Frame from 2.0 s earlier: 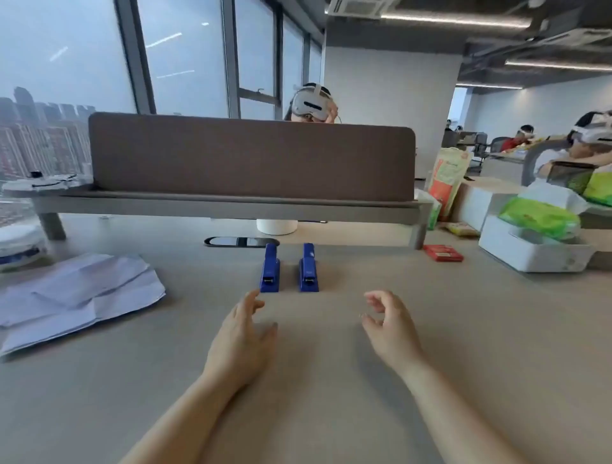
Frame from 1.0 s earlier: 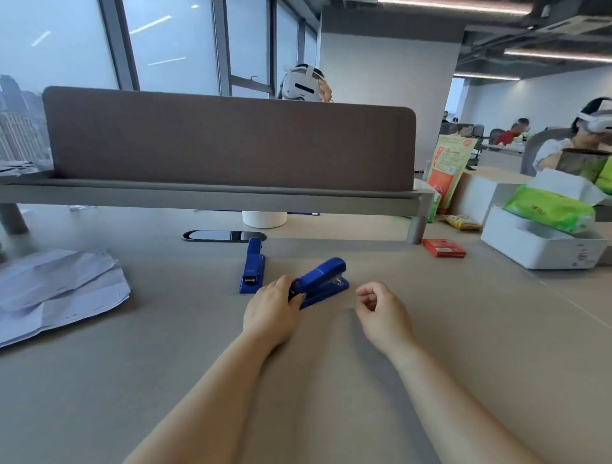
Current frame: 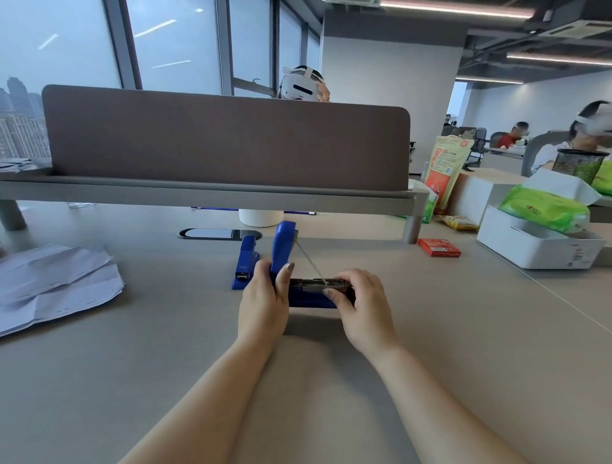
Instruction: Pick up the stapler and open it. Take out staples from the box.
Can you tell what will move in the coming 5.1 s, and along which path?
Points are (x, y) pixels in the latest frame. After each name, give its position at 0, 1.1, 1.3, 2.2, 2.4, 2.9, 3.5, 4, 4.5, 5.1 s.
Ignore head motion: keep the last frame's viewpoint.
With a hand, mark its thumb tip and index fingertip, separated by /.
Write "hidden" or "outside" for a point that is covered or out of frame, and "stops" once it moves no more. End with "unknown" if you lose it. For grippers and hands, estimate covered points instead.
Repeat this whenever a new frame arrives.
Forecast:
blue stapler: (301, 285) (286, 303) (289, 305) (277, 304) stops
red staple box: (439, 248) (439, 248) (439, 248) (439, 248) (438, 245) (447, 271) (444, 307) (441, 322) (448, 311) (453, 311)
left hand: (285, 261)/(280, 270) (217, 283)/(210, 270) (217, 281)/(211, 266) (424, 276)/(411, 261) (426, 269)/(412, 258) (421, 273)/(414, 264) (408, 319)/(403, 301) (415, 314)/(417, 307) (426, 311)/(427, 307) (427, 305)/(436, 305)
right hand: (327, 288)/(333, 279) (330, 300)/(331, 292) (332, 303)/(333, 289) (450, 272)/(457, 260) (428, 261)/(446, 241) (443, 283)/(444, 274) (438, 320)/(448, 290) (426, 338)/(443, 298) (441, 339)/(443, 287) (434, 337)/(448, 288)

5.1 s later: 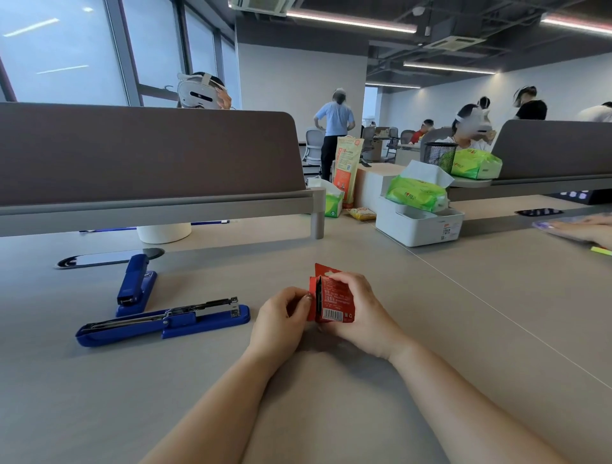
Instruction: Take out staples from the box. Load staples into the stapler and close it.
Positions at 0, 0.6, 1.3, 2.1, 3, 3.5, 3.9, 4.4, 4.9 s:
blue stapler: (164, 322) (164, 322) (164, 322) (164, 322) (164, 322) (164, 322) (172, 322) (179, 322) (178, 324)
red staple box: (334, 297) (337, 295) (335, 297) (331, 301) (337, 298) (330, 307) (343, 309) stops
strip of staples: hidden hidden hidden hidden (312, 299) (306, 300) (236, 296) (224, 299) (220, 304)
left hand: (309, 296)/(316, 294) (310, 294)/(313, 289) (314, 301)/(322, 298) (315, 299)/(319, 310) (302, 297)/(308, 311) (294, 299)/(298, 307) (177, 318)/(177, 305) (169, 319)/(167, 294) (173, 323)/(168, 294)
right hand: (319, 324)/(329, 276) (320, 325)/(330, 277) (319, 328)/(327, 278) (320, 331)/(324, 280) (324, 326)/(330, 278) (308, 308)/(304, 290) (234, 299)/(229, 292) (220, 302)/(214, 291) (221, 304)/(213, 298)

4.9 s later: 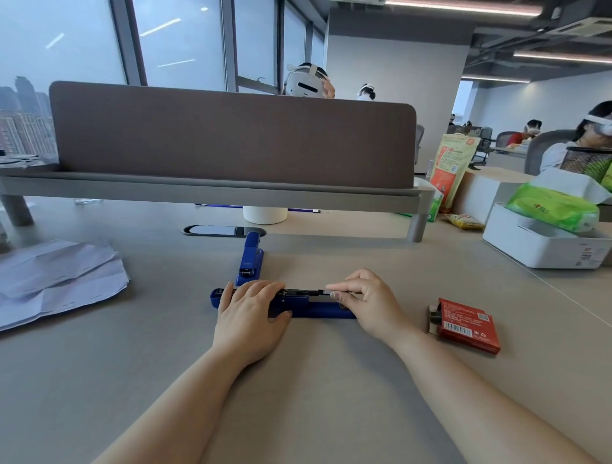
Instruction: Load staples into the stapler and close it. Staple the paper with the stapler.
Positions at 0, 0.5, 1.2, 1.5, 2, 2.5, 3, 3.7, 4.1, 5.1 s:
blue stapler: (287, 302) (287, 303) (287, 302) (289, 302) (288, 298) (306, 292) (301, 290) (173, 292) (166, 297) (138, 326)
white sheet of paper: hidden hidden hidden hidden hidden hidden hidden (16, 307) (16, 305) (15, 329)
left hand: (291, 302)/(286, 274) (291, 302)/(285, 274) (291, 302)/(286, 273) (288, 301)/(274, 270) (260, 287)/(229, 254) (285, 294)/(284, 273) (282, 295)/(277, 278) (58, 335)/(44, 320) (70, 325)/(53, 311) (68, 353)/(55, 318)
right hand: (333, 292)/(326, 285) (331, 294)/(324, 283) (331, 295)/(325, 289) (331, 299)/(331, 290) (335, 296)/(340, 292) (329, 300)/(344, 268) (323, 267)/(332, 275) (164, 258)/(182, 284) (153, 266)/(167, 287) (105, 309)/(139, 326)

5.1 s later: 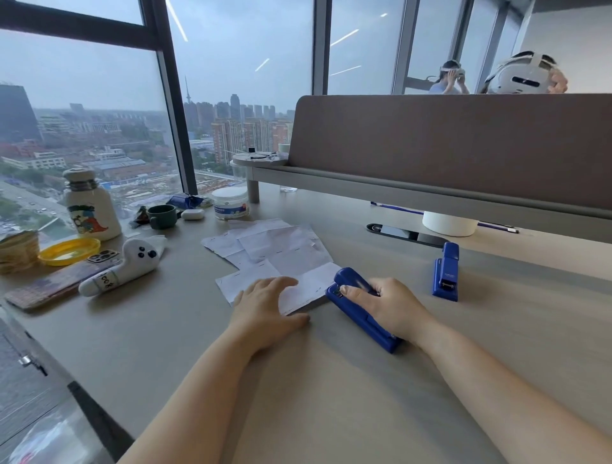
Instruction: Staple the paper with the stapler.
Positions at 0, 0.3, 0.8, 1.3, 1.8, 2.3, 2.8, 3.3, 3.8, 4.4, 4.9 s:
blue stapler: (363, 308) (362, 310) (355, 314) (358, 312) (359, 309) (357, 305) (354, 307) (353, 304) (352, 302) (382, 291) (408, 302)
white sheet of paper: (282, 281) (283, 281) (299, 283) (298, 289) (296, 288) (302, 290) (303, 293) (303, 291) (305, 283) (306, 286) (312, 288)
left hand: (307, 311)/(298, 281) (300, 298)/(296, 297) (315, 295)/(308, 300) (337, 314)/(329, 312) (346, 340)/(332, 312) (340, 306)/(329, 268) (348, 321)/(341, 275) (349, 326)/(340, 273) (323, 299)/(324, 263) (293, 281)/(301, 274) (314, 289)/(319, 275)
right hand: (342, 285)/(370, 309) (341, 285)/(375, 301) (338, 292)/(360, 302) (340, 292)/(350, 280) (350, 297)/(348, 278) (350, 300)/(345, 281) (348, 300)/(346, 285) (349, 300)/(349, 281) (351, 295)/(352, 277) (384, 284)/(389, 272) (334, 303)/(335, 282)

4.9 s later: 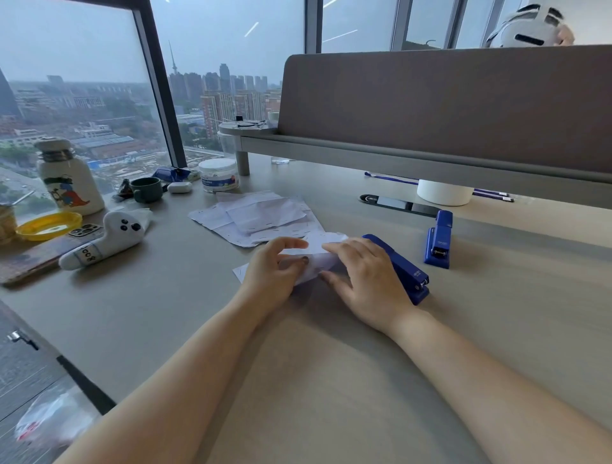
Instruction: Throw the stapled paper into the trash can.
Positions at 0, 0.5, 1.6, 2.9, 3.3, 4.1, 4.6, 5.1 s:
white sheet of paper: (301, 256) (314, 269) (323, 215) (326, 258) (335, 262) (313, 261) (26, 319) outside
left hand: (304, 258)/(308, 244) (316, 256)/(310, 240) (304, 239)/(269, 213) (296, 245)/(302, 242) (319, 258)/(324, 261) (289, 249)/(291, 263) outside outside
right hand: (323, 271)/(325, 250) (327, 265)/(335, 265) (375, 217)/(373, 227) (363, 234)/(370, 224) (344, 243)/(360, 226) (347, 242)/(348, 250) (85, 274)/(80, 286) outside

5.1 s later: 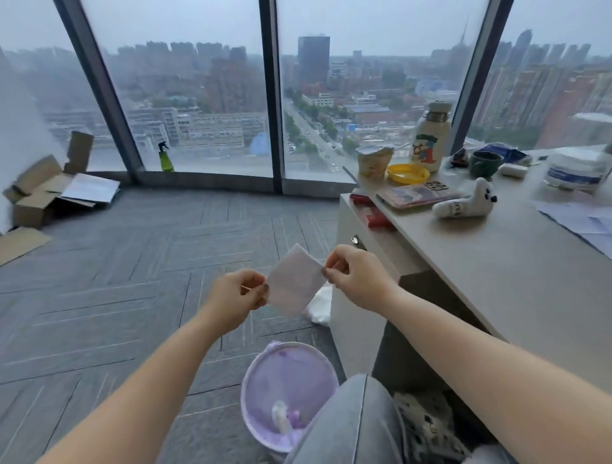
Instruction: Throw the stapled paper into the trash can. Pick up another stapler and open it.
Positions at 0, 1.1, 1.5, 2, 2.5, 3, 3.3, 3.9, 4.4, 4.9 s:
left hand: (263, 287)/(268, 289) (355, 244)/(353, 236) (575, 272)/(577, 268) outside outside outside outside outside outside unknown
right hand: (323, 268)/(326, 269) (411, 217)/(410, 212) outside unknown

